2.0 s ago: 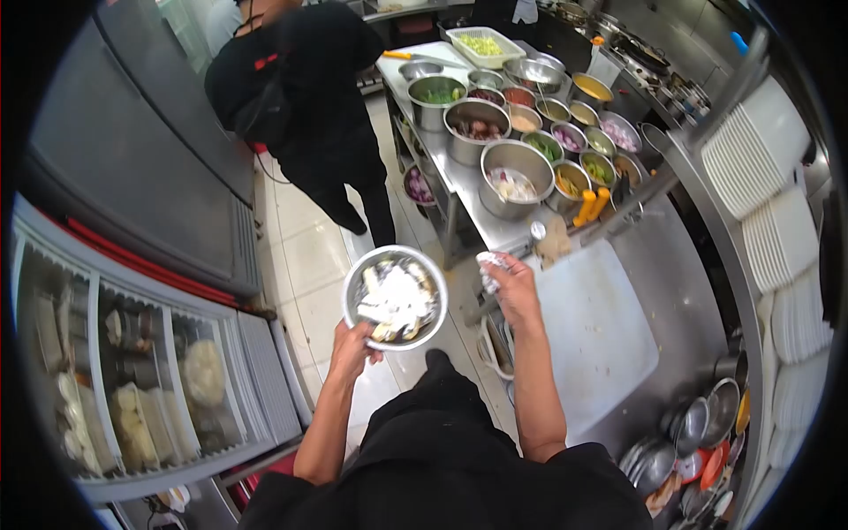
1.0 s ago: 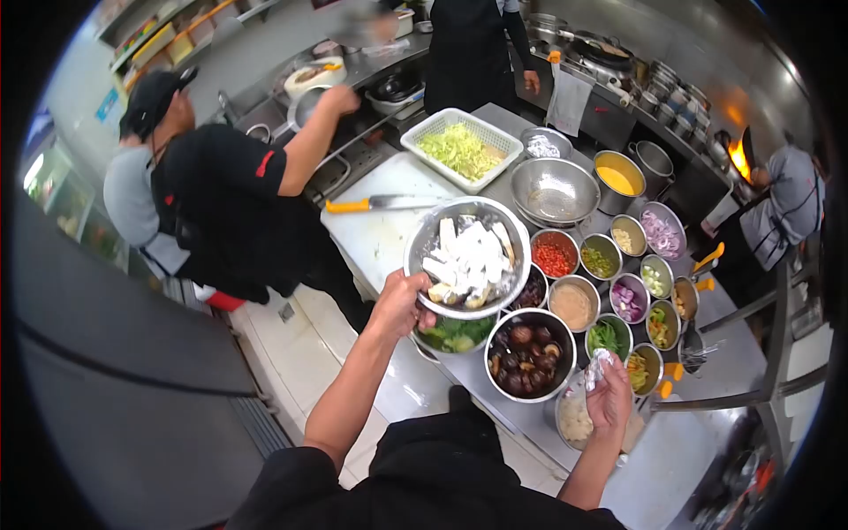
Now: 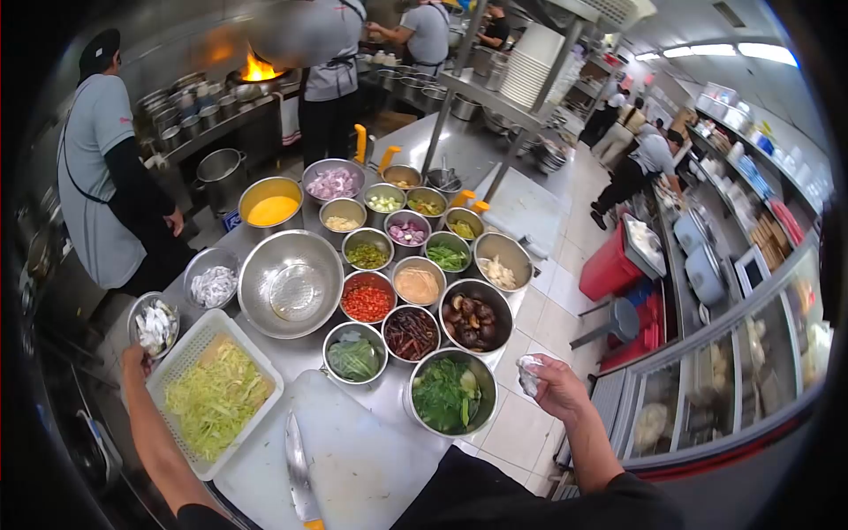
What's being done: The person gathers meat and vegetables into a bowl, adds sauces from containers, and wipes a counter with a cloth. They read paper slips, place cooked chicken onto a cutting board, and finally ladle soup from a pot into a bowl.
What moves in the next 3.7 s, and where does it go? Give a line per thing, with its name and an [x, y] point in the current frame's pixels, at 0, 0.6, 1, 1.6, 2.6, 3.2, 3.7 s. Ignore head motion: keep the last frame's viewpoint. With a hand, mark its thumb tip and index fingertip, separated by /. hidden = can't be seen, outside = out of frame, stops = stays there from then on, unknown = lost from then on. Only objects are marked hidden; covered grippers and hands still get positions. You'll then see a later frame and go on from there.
left hand: [142, 340]/[146, 347] outside outside outside outside unknown
right hand: [532, 362]/[526, 355] [436, 474]/[413, 461] outside outside unknown

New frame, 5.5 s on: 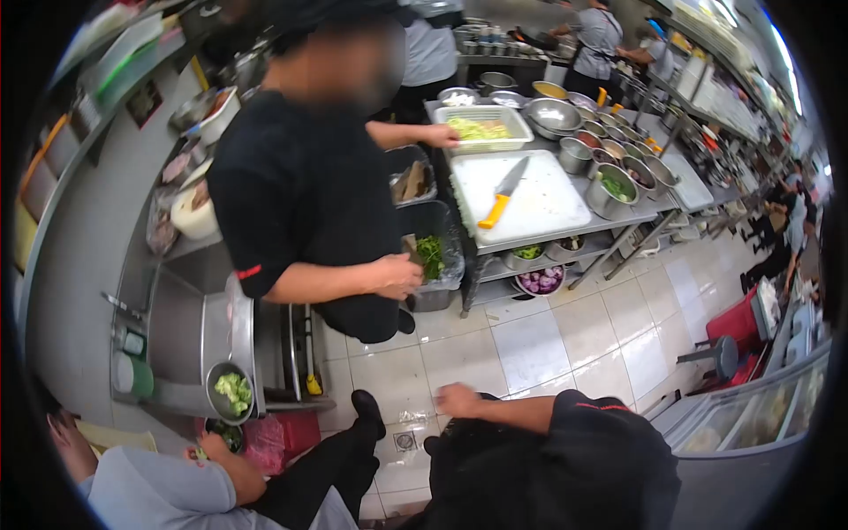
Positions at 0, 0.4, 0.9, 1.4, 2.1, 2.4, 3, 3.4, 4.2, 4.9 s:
steel mixing bowl: hidden hidden [720, 167] [720, 167] [720, 163] [719, 166] [709, 172] [687, 227] [692, 218] [691, 215]
beige wiping cloth: hidden hidden [662, 176] [662, 176] [662, 176] [662, 176] [662, 176] [652, 180] [680, 180] [682, 153]
left hand: [403, 489]/[400, 489] [481, 411]/[471, 412] [626, 301]/[614, 317] [692, 213]/[687, 215] [710, 201]/[706, 205] [709, 200]/[704, 203] [702, 186]/[701, 190] [698, 227]/[693, 225] stops
right hand: [437, 399]/[443, 399] [606, 398]/[607, 396] [652, 279]/[651, 283] [704, 312]/[702, 318] [720, 177]/[722, 179] [721, 177]/[722, 178] [705, 175]/[703, 174] [656, 181]/[653, 179] [684, 183]/[682, 172] [681, 152]/[683, 150]

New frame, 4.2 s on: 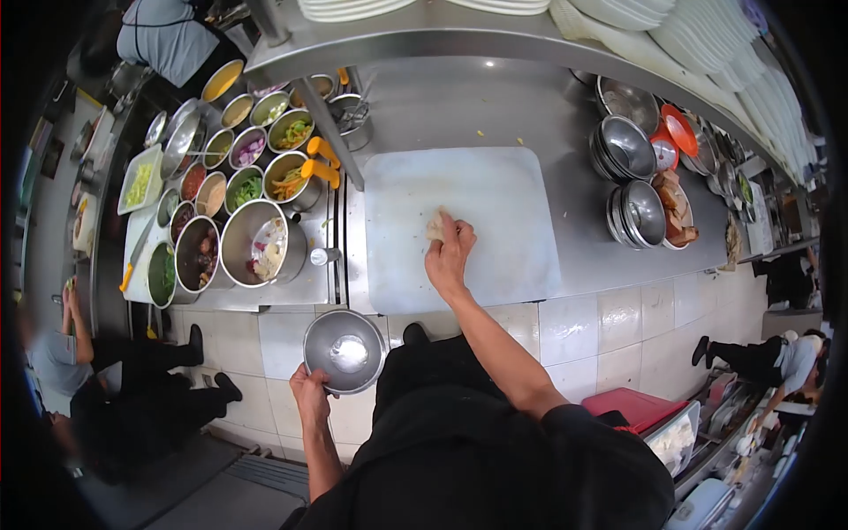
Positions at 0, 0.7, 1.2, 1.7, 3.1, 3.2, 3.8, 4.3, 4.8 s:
steel mixing bowl: [344, 351] [349, 343] [406, 341] [405, 303] [373, 366] [384, 356] [356, 357] [170, 328] [279, 331]
beige wiping cloth: [439, 228] [561, 142] [463, 111] [565, 189] [427, 185] [412, 201] [329, 294] [250, 322] [544, 245]
left hand: [324, 371]/[324, 364] [330, 366]/[329, 357] [397, 376]/[392, 364] [389, 319]/[387, 318] [355, 385]/[358, 385] [366, 374]/[369, 374] [343, 374]/[345, 373] [176, 373]/[181, 381] [256, 362]/[244, 352]
right hand: [443, 241]/[449, 212] [553, 142]/[563, 136] [471, 107]/[461, 110] [563, 202]/[556, 194] [424, 191]/[407, 174] [411, 203]/[392, 192] [361, 294]/[343, 280] [256, 361]/[251, 351] [539, 235]/[538, 216]

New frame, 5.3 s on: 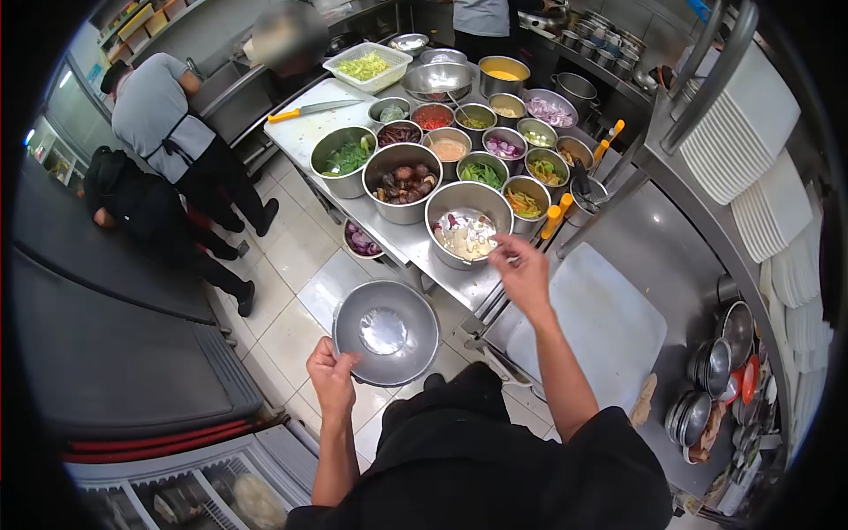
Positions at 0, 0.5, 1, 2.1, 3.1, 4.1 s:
steel mixing bowl: [386, 333] [403, 181] [511, 197] [523, 193] [495, 146] [239, 352]
glass refrigerator door: [192, 493] [192, 493] [192, 493] [192, 493] [192, 493] outside
left hand: [353, 349]/[340, 357] [372, 195]/[369, 189] [458, 95]/[461, 101] [444, 100]/[450, 106] [445, 105]/[435, 98] unknown
right hand: [492, 254]/[493, 240] [475, 157]/[466, 151] [522, 208]/[528, 199] [527, 206]/[536, 203] [506, 161]/[510, 152] [253, 345]/[246, 341]

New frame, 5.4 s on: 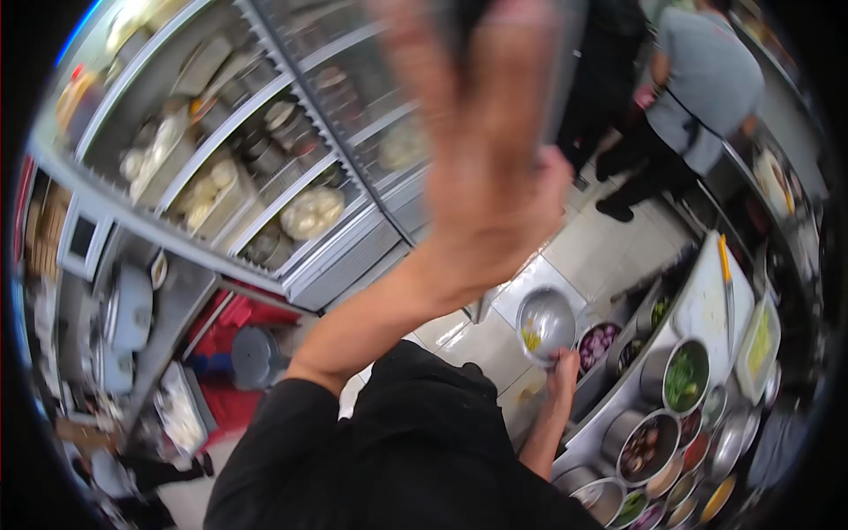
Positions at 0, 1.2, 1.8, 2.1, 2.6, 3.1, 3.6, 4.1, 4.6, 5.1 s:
steel mixing bowl: [545, 326] [294, 207] [289, 213] [279, 231] [237, 315] [198, 399] [208, 501] [165, 514] outside hidden
glass refrigerator door: [404, 132] [316, 95] stops
portion of pink minced meat: hidden hidden hidden hidden [220, 247] [191, 410] [196, 507] [170, 517] outside outside
left hand: [553, 136]/outside [282, 222]/[284, 221] [282, 229]/[284, 229] [272, 250]/[274, 249] [235, 335]/[238, 333] [202, 416]/[201, 412] [216, 515]/[217, 513] [174, 522]/[176, 522] outside unknown
right hand: [555, 349]/[556, 342] [312, 157]/[314, 153] [308, 159]/[310, 157] [307, 159]/[306, 158] [220, 251]/[218, 251] [186, 397]/[185, 396] [194, 503]/[194, 505] [156, 505]/[155, 500] [153, 526]/[156, 528] unknown

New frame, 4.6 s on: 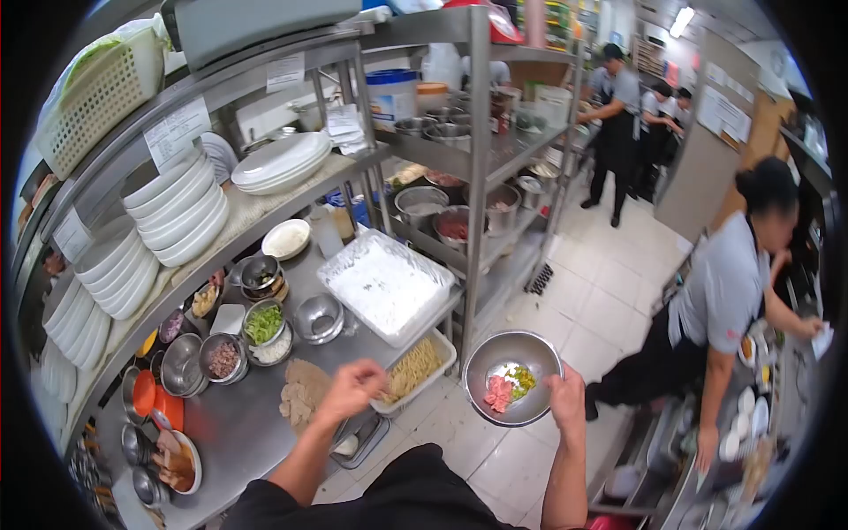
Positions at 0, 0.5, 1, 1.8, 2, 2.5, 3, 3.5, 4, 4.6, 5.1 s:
steel mixing bowl: [514, 378] [554, 198] [531, 137] [510, 139] [511, 140] [511, 141] [515, 138] [507, 141] [507, 141] [514, 141] [558, 120]
portion of pink minced meat: [498, 392] [547, 215] [533, 149] [519, 146] [520, 146] [520, 146] [524, 147] [516, 151] [516, 150] [522, 150] [564, 125]
metal sauce spoon: hidden hidden hidden hidden [483, 91] [471, 93] [468, 97] [520, 105] [524, 123] [475, 95] hidden
left hand: [384, 376]/[384, 377] [497, 226]/[498, 220] [512, 90]/[489, 87] [463, 87]/[461, 88] [475, 86]/[473, 90] [464, 76]/[467, 89] [448, 85]/[454, 88] [512, 102]/[512, 107] [530, 135]/[528, 131] [457, 75]/[458, 82] [505, 79]/[498, 75]
right hand: [551, 376]/[544, 366] [574, 181]/[565, 182] [524, 117]/[505, 111] [503, 116]/[484, 97] [502, 118]/[485, 98] [502, 117]/[484, 97] [518, 119]/[500, 108] [514, 123]/[500, 122] [514, 123]/[501, 120] [520, 124]/[507, 122] [565, 108]/[553, 105]

